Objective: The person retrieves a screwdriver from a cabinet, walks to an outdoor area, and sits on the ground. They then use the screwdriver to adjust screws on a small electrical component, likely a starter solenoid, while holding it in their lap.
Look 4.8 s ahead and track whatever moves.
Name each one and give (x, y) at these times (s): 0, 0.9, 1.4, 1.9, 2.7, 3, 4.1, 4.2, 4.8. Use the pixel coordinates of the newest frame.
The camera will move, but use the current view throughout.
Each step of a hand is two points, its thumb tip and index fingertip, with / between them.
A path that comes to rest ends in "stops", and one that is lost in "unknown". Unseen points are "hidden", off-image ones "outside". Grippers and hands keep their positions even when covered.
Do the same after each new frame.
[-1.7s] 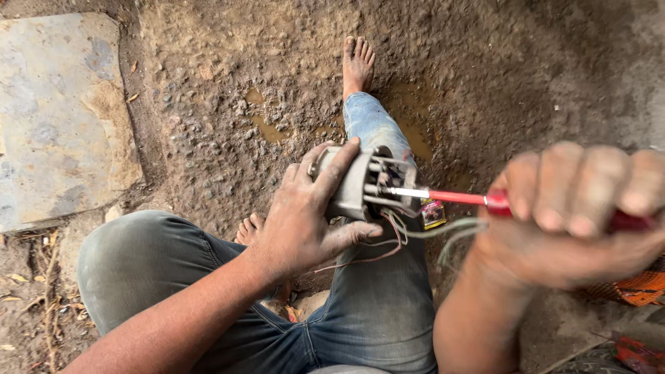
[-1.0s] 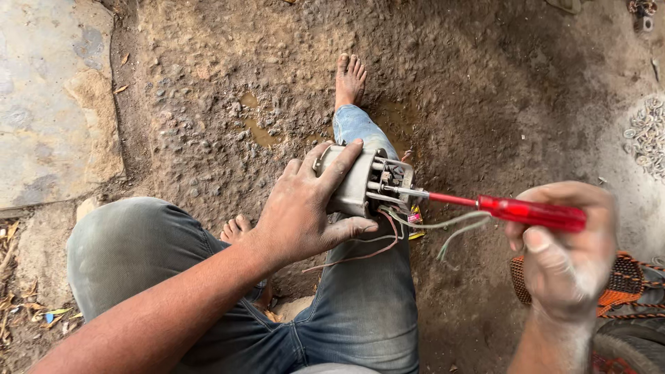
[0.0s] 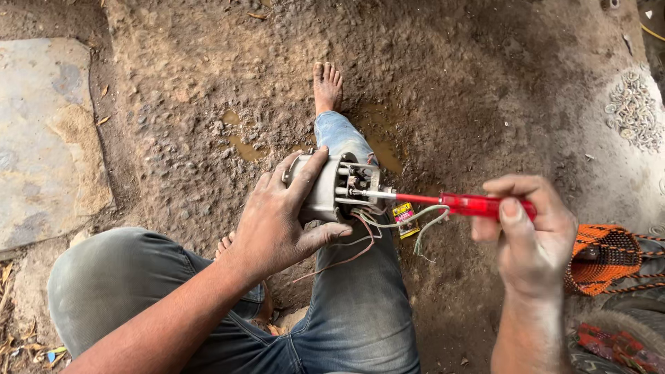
small gray metal motor with wires: (332, 188) (333, 187) (333, 187) (332, 187) (342, 193) (347, 204) (343, 210) (337, 209) (318, 207)
red screwdriver: (451, 204) (453, 198) (454, 195) (455, 195) (471, 226) (418, 283) (393, 253) (395, 254) (486, 254)
left hand: (348, 235)/(322, 149) (349, 236)/(321, 149) (348, 235)/(321, 149) (349, 237)/(320, 148) (351, 245)/(332, 159) (346, 250)/(350, 176) (334, 250)/(335, 183) (335, 251)/(334, 181) (322, 235)/(303, 174)
right hand: (505, 206)/(503, 187) (508, 213)/(506, 189) (517, 207)/(509, 184) (512, 199)/(511, 182) (503, 195)/(488, 189) (396, 234)/(395, 232) (364, 241)/(368, 246) (367, 240)/(372, 244) (483, 212)/(484, 214)

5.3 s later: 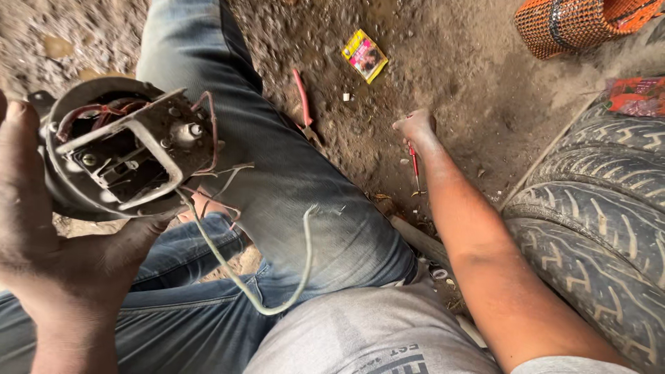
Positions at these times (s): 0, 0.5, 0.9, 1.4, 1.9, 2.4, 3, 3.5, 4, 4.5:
small gray metal motor with wires: (123, 149) (145, 156) (140, 136) (150, 131) (152, 135) (145, 131) (143, 132) (155, 132) (128, 125) (139, 120)
red screwdriver: (414, 156) (415, 102) (362, 39) (321, 27) (246, 24) (255, 18) (280, 44) (273, 56) (232, 41) (234, 26)
left hand: (179, 204)/(28, 135) (187, 192)/(63, 125) (207, 189)/(47, 77) (207, 180)/(45, 82) (213, 185)/(44, 78) (210, 186)/(38, 74) (209, 186)/(33, 71) (215, 184)/(48, 76) (207, 175)/(25, 69) (207, 178)/(35, 65)
right hand: (396, 126)/(404, 126) (421, 63)/(415, 64) outside/(534, 1) outside outside/(403, 3) outside/(416, 11) outside/(440, 30) outside/(414, 58) outside/(316, 17) outside

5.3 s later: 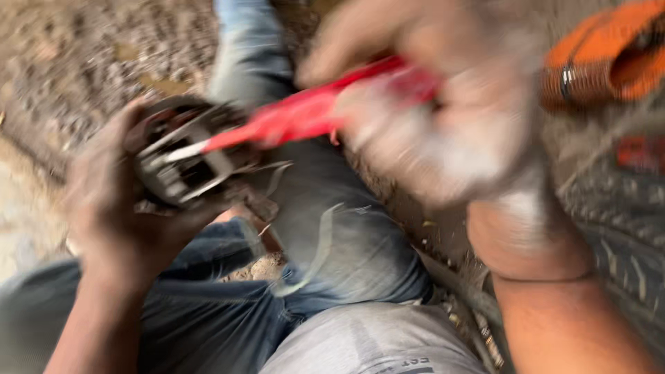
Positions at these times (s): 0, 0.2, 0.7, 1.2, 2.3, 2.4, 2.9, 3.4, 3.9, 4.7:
small gray metal motor with wires: (187, 153) (175, 159) (209, 138) (213, 135) (211, 137) (210, 137) (213, 136) (212, 137) (220, 138) (276, 132)
red screwdriver: (296, 116) (278, 125) (324, 93) (316, 87) (319, 76) (322, 74) (323, 68) (302, 65) (323, 114) (357, 145)
left hand: (230, 188)/(139, 106) (227, 189)/(132, 111) (252, 186)/(147, 82) (252, 185)/(145, 83) (255, 188)/(145, 84) (254, 187)/(144, 85) (255, 187)/(147, 84) (254, 188)/(143, 84) (260, 183)/(151, 93) (302, 168)/(220, 82)
right hand: (352, 74)/(356, 33) (331, 120)/(333, 78) (386, 62)/(390, 21) (383, 42)/outside (390, 45)/outside (395, 26)/outside (398, 16)/outside (365, 29)/outside (265, 108)/(271, 96) (302, 133)/(303, 122)

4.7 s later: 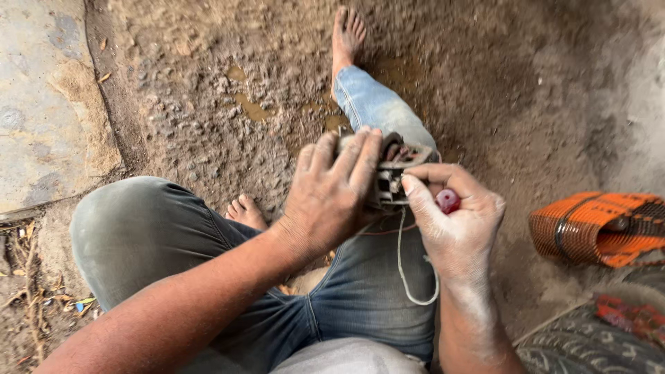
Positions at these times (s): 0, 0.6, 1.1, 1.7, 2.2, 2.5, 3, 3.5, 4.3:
small gray metal motor with wires: (384, 171) (332, 169) (352, 175) (373, 171) (365, 160) (360, 154) (351, 142) (359, 142) (360, 148)
red screwdriver: (447, 201) (445, 273) (445, 294) (525, 157) (497, 140) (479, 129) (447, 110) (451, 107) (442, 107)
left hand: (384, 205)/(372, 126) (335, 213)/(321, 149) (344, 212)/(345, 139) (357, 205)/(369, 128) (346, 156)/(323, 92) unknown
right hand: (408, 179)/(412, 171) (438, 269)/(441, 272) (444, 244)/(446, 251) (578, 146)/(551, 160) unknown

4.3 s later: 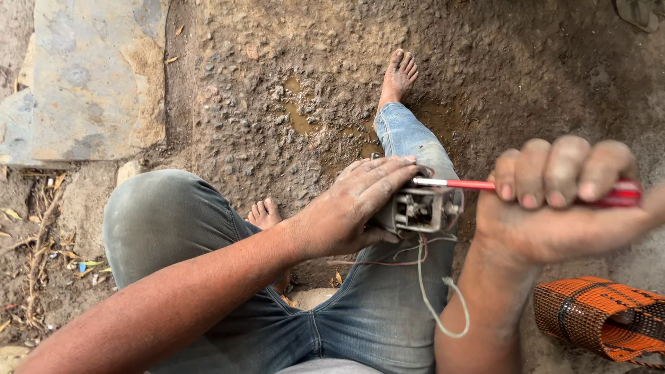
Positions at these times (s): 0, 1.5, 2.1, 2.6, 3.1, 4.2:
small gray metal motor with wires: (410, 204) (403, 190) (414, 230) (410, 219) (415, 218) (417, 213)
red screwdriver: (509, 188) (483, 174) (517, 228) (491, 215) (491, 228) (517, 255)
left hand: (393, 243)/(413, 165) (397, 235)/(397, 148) (387, 260)/(408, 179) (397, 250)/(402, 174) (396, 246)/(408, 172) (404, 252)/(410, 171)
right hand: outside/(575, 205) (646, 166)/(553, 190) outside/(576, 245) (625, 256)/(561, 242) (606, 270)/(575, 267) (664, 290)/(530, 275)

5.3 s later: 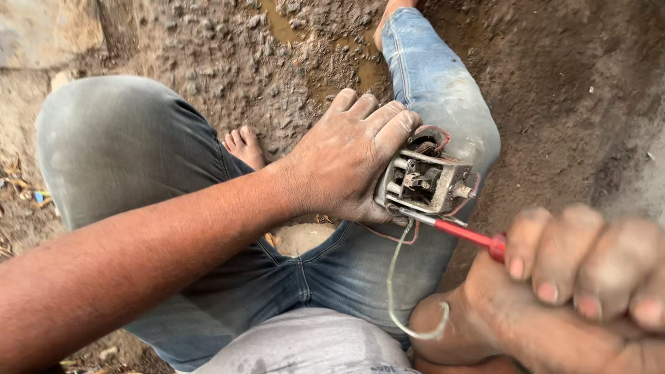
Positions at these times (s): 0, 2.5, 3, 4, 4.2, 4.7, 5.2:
small gray metal motor with wires: (418, 179) (418, 128) (413, 132) (415, 134) (418, 132) (420, 135) (415, 146)
red screwdriver: (503, 247) (516, 139) (508, 161) (508, 173) (522, 149) (515, 160) (526, 206)
left hand: (394, 214)/(410, 116) (399, 193)/(399, 100) (398, 192)/(393, 102) (398, 195)/(391, 103) (399, 195)/(393, 102) (401, 196)/(394, 104) (399, 203)/(402, 101)
right hand: outside/(624, 310) (603, 112)/(577, 137) (648, 154)/(604, 163) outside/(596, 182) (622, 141)/(580, 146) (574, 141)/(582, 134) (611, 208)/(623, 187)

